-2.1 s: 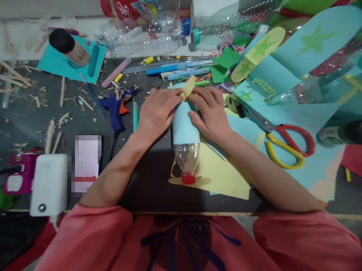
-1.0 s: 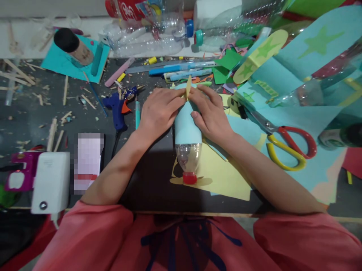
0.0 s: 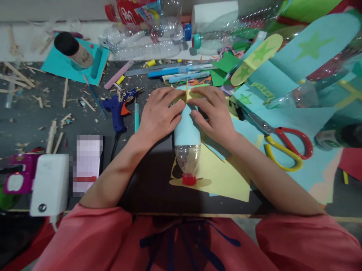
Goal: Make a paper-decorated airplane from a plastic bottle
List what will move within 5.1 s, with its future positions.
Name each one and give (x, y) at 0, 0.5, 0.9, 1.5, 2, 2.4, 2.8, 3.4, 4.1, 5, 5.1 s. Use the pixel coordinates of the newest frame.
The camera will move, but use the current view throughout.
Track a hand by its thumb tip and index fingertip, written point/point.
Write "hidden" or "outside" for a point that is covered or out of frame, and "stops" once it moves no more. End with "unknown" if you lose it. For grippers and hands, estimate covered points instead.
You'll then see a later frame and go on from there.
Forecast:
plastic bottle wrapped in blue paper with red cap: (187, 135) (188, 135) (188, 136) (187, 119) stops
yellow paper tail piece: (188, 93) (191, 88) (201, 115) (188, 133) stops
blue hot glue gun: (117, 108) (117, 108) (117, 108) (117, 108) (114, 103) (110, 89) (135, 76) (140, 80) (126, 82) (127, 87) (113, 87)
left hand: (182, 112)/(185, 110) (180, 110)/(186, 101) (181, 108)/(180, 80) (144, 97)/(137, 94) (115, 116)/(98, 95) (111, 107)/(111, 99) (152, 84)/(136, 91) (157, 93)/(139, 96) (143, 95)/(128, 93) (143, 101)/(129, 95) (133, 97)/(122, 93)
right hand: (190, 110)/(183, 105) (182, 95)/(185, 99) (203, 116)/(198, 115) (195, 141)/(188, 145) stops

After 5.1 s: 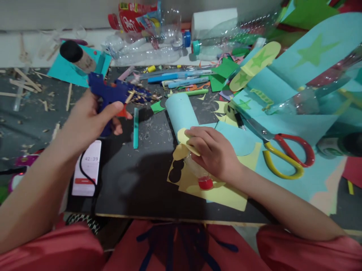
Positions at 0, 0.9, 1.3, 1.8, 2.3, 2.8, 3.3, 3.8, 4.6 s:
plastic bottle wrapped in blue paper with red cap: (184, 123) (187, 123) (195, 138) (194, 138) (194, 138) (192, 138) (191, 143) stops
yellow paper tail piece: (186, 139) (194, 137) (201, 81) (185, 97) (183, 101) (180, 101) (187, 104) (192, 102) (193, 100)
left hand: (131, 104)/(121, 100) (172, 139)/(187, 129) (188, 145)/(193, 126) (189, 146)/(194, 126) (188, 146)/(191, 127) (186, 135)/(185, 123) (190, 135)/(184, 110) (192, 138)/(191, 106) (193, 131)/(189, 101)
right hand: (194, 148)/(186, 151) (197, 136)/(193, 138) (207, 89)/(218, 88) (193, 101)/(196, 104) (189, 110)/(199, 116) (186, 124)/(179, 94) (188, 132)/(189, 97) (186, 133)/(190, 97) (186, 132)/(183, 100)

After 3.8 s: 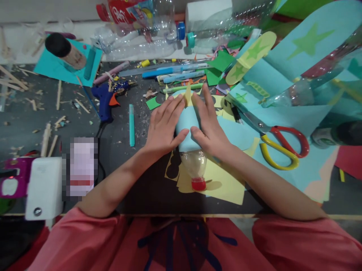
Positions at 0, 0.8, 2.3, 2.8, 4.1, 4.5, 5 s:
left hand: (190, 133)/(187, 100) (190, 126)/(186, 96) (189, 127)/(184, 104) (188, 127)/(186, 108) (189, 127)/(187, 101) (187, 127)/(188, 106) (187, 126)/(186, 105)
right hand: (184, 129)/(186, 91) (183, 127)/(179, 95) (185, 130)/(193, 87) (184, 130)/(187, 90) (184, 130)/(180, 96) (183, 130)/(180, 98) (182, 129)/(179, 93)

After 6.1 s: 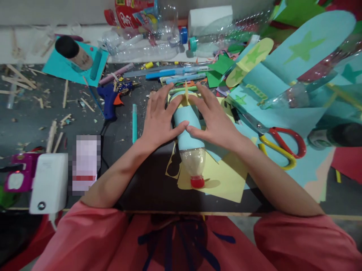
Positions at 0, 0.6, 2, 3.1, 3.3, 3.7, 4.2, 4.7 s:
left hand: (189, 129)/(184, 98) (190, 132)/(185, 97) (176, 102)/(171, 96) (181, 112)/(175, 102) (181, 111)/(175, 101) (186, 108)/(186, 101) (187, 112)/(187, 99) (171, 98)/(172, 90)
right hand: (183, 129)/(182, 97) (182, 131)/(181, 95) (181, 132)/(183, 99) (185, 128)/(189, 96) (184, 128)/(188, 97) (182, 126)/(185, 97) (185, 127)/(189, 96) (215, 104)/(212, 91)

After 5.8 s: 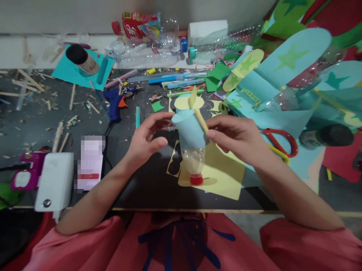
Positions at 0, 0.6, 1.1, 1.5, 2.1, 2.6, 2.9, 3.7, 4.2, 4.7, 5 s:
plastic bottle wrapped in blue paper with red cap: (192, 151) (192, 139) (193, 137) (203, 119) (211, 111) (218, 88) stops
blue hot glue gun: (115, 98) (115, 98) (115, 96) (106, 87) (123, 102) (123, 107) (120, 109) (149, 120) (153, 122) stops
light blue paper wing with yellow edge: (189, 128) (162, 136) (163, 135) (163, 135) (163, 135) (160, 136) (172, 138) (218, 105) stops
left hand: (168, 142)/(171, 117) (158, 149)/(163, 145) (123, 108)/(111, 110) (117, 101)/(110, 97) (129, 105)/(135, 115) (128, 109)/(140, 117) (126, 112)/(136, 117) (157, 126)/(154, 139) (160, 130)/(155, 141) (159, 129)/(154, 142) (159, 128)/(152, 142)
right hand: (199, 134)/(198, 138) (195, 131)/(201, 120) (193, 129)/(197, 125) (205, 114)/(203, 111) (209, 106)/(214, 94) (177, 140)/(166, 128) (181, 136)/(188, 137) (196, 115)/(199, 125) (197, 114)/(199, 124) (195, 116)/(198, 126) (194, 119)/(198, 127)

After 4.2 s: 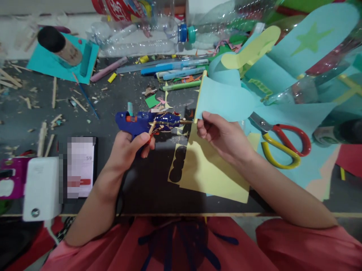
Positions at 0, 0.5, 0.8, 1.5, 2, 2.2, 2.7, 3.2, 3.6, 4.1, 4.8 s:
blue hot glue gun: (144, 124) (143, 123) (142, 122) (140, 121) (138, 120) (137, 120) (134, 118) (130, 117) (127, 116) (123, 115) (94, 98)
light blue paper wing with yellow edge: (225, 101) (224, 102) (222, 103) (219, 106) (217, 109) (216, 109) (214, 111) (212, 112) (210, 114) (208, 115) (270, 78)
left hand: (154, 133)/(149, 144) (153, 132)/(148, 145) (152, 130)/(146, 145) (152, 129)/(145, 144) (149, 129)/(143, 144) (146, 128)/(142, 145) (145, 127)/(140, 143) (144, 125)/(137, 140) (144, 123)/(136, 138) (142, 121)/(132, 138) (105, 105)/(105, 99)
right hand: (198, 111)/(201, 123) (196, 114)/(200, 125) (195, 117)/(199, 127) (194, 122)/(198, 130) (191, 124)/(197, 134) (191, 125)/(197, 135) (189, 126)/(197, 136) (188, 129)/(196, 139) (187, 129)/(195, 140) (186, 132)/(193, 143) (222, 106)/(233, 121)

